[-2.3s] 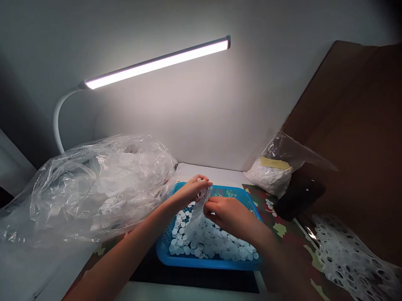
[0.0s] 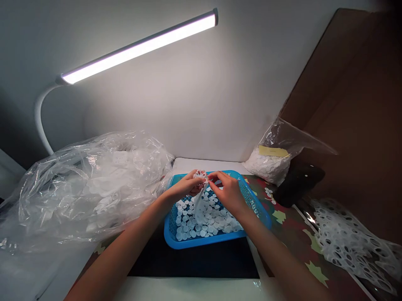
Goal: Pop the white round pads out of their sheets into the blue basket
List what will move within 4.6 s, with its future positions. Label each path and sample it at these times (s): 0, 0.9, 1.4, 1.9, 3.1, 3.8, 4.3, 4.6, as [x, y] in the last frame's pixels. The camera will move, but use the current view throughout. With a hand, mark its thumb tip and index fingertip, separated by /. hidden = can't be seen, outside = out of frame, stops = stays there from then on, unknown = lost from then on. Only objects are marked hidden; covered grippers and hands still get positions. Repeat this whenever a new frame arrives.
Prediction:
white perforated sheet of round pads: [200, 197] [199, 200] [200, 199] [202, 202] [201, 200] [202, 195] [194, 186] [195, 186]
left hand: [208, 180]/[203, 178] [203, 176]/[199, 171] [202, 179]/[200, 174] [206, 178]/[200, 176] [206, 189]/[201, 182] [203, 183]/[198, 176] [194, 177]/[192, 172] [198, 172]/[195, 175]
right hand: [210, 181]/[208, 181] [214, 195]/[207, 194] [212, 187]/[205, 185] [202, 191]/[203, 187] [203, 197]/[211, 195] [208, 191]/[211, 196] [207, 213]/[210, 219] [217, 196]/[216, 198]

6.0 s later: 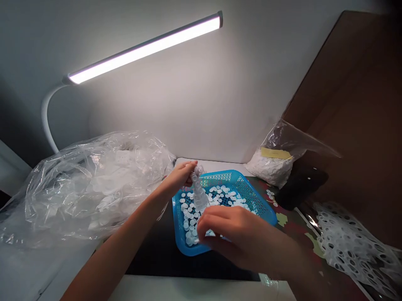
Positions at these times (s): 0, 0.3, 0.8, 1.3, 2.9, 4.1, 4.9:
white perforated sheet of round pads: [199, 191] [204, 199] [201, 203] [197, 183] [196, 193] [194, 201] [191, 200]
left hand: [203, 161]/[195, 172] [211, 168]/[203, 182] [213, 166]/[203, 179] [205, 159]/[197, 175] [206, 160]/[201, 173] [210, 166]/[200, 178] [215, 174]/[199, 178]
right hand: [209, 236]/[206, 243] [212, 191]/[208, 189] [209, 200]/[209, 204] [212, 194]/[213, 196] [211, 189]/[210, 184] [214, 194]/[213, 190] [213, 193]/[215, 192]

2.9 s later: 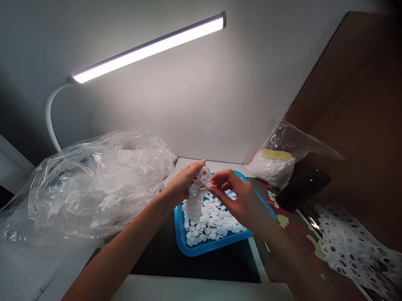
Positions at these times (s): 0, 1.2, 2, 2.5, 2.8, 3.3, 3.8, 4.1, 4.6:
white perforated sheet of round pads: [197, 193] [196, 201] [192, 200] [189, 189] [195, 206] [195, 205] [187, 180] [195, 203] [194, 197]
left hand: [208, 161]/[202, 173] [212, 166]/[202, 178] [217, 175]/[201, 179] [207, 165]/[195, 171] [216, 174]/[198, 177] [218, 177]/[204, 180] [199, 162]/[192, 166] [211, 170]/[207, 174] [211, 169]/[204, 177]
right hand: [213, 190]/[212, 185] [216, 194]/[214, 190] [214, 194]/[217, 192] [214, 213]/[211, 212] [210, 198]/[206, 192] [208, 203]/[212, 201] [203, 222]/[203, 221] [211, 195]/[212, 192] [212, 193]/[212, 190]

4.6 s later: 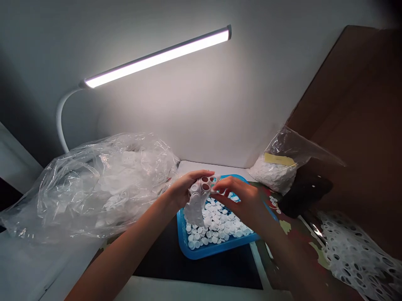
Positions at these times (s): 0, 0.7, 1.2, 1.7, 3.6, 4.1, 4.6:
white perforated sheet of round pads: [198, 200] [192, 194] [203, 198] [196, 191] [201, 202] [194, 201] [198, 193]
left hand: [214, 172]/[208, 180] [207, 167]/[200, 173] [219, 175]/[207, 181] [212, 170]/[202, 176] unknown
right hand: [216, 196]/[216, 193] [210, 208]/[210, 198] [210, 210]/[213, 207] [210, 225]/[213, 219] [205, 206]/[204, 199] [201, 231]/[203, 229] [205, 216]/[211, 214]

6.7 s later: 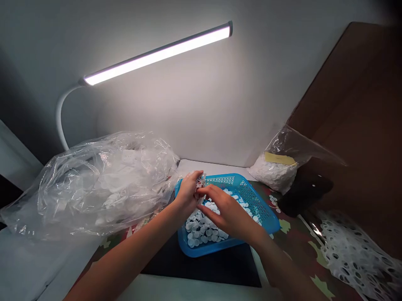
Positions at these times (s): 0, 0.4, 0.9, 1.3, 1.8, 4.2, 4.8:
white perforated sheet of round pads: [200, 191] [199, 204] [203, 210] [202, 210] [198, 205] [194, 189] [199, 199]
left hand: [204, 171]/[199, 177] [209, 173]/[199, 179] [217, 177]/[208, 183] [219, 180]/[209, 186] [219, 178]/[206, 182] [208, 165]/[203, 173] [212, 168]/[210, 178]
right hand: [202, 206]/[194, 196] [202, 202]/[195, 199] [204, 206]/[207, 209] [207, 211]/[209, 215] [205, 226]/[209, 230] [217, 197]/[219, 196] [216, 198]/[214, 196]

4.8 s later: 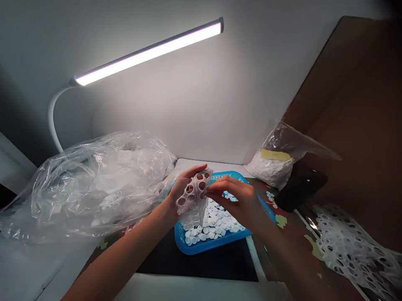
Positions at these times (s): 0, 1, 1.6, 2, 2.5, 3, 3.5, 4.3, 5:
white perforated sheet of round pads: [194, 197] hidden [186, 181] [193, 185] [208, 172] [227, 179] [220, 176] [211, 185] [210, 186]
right hand: [211, 196]/[208, 194] [201, 224]/[201, 227] [207, 191]/[205, 185] [208, 196]/[207, 181] [230, 172]/[230, 163] [260, 163]/[267, 154] [233, 181]/[232, 171] [217, 178]/[216, 183] [216, 180]/[212, 180]

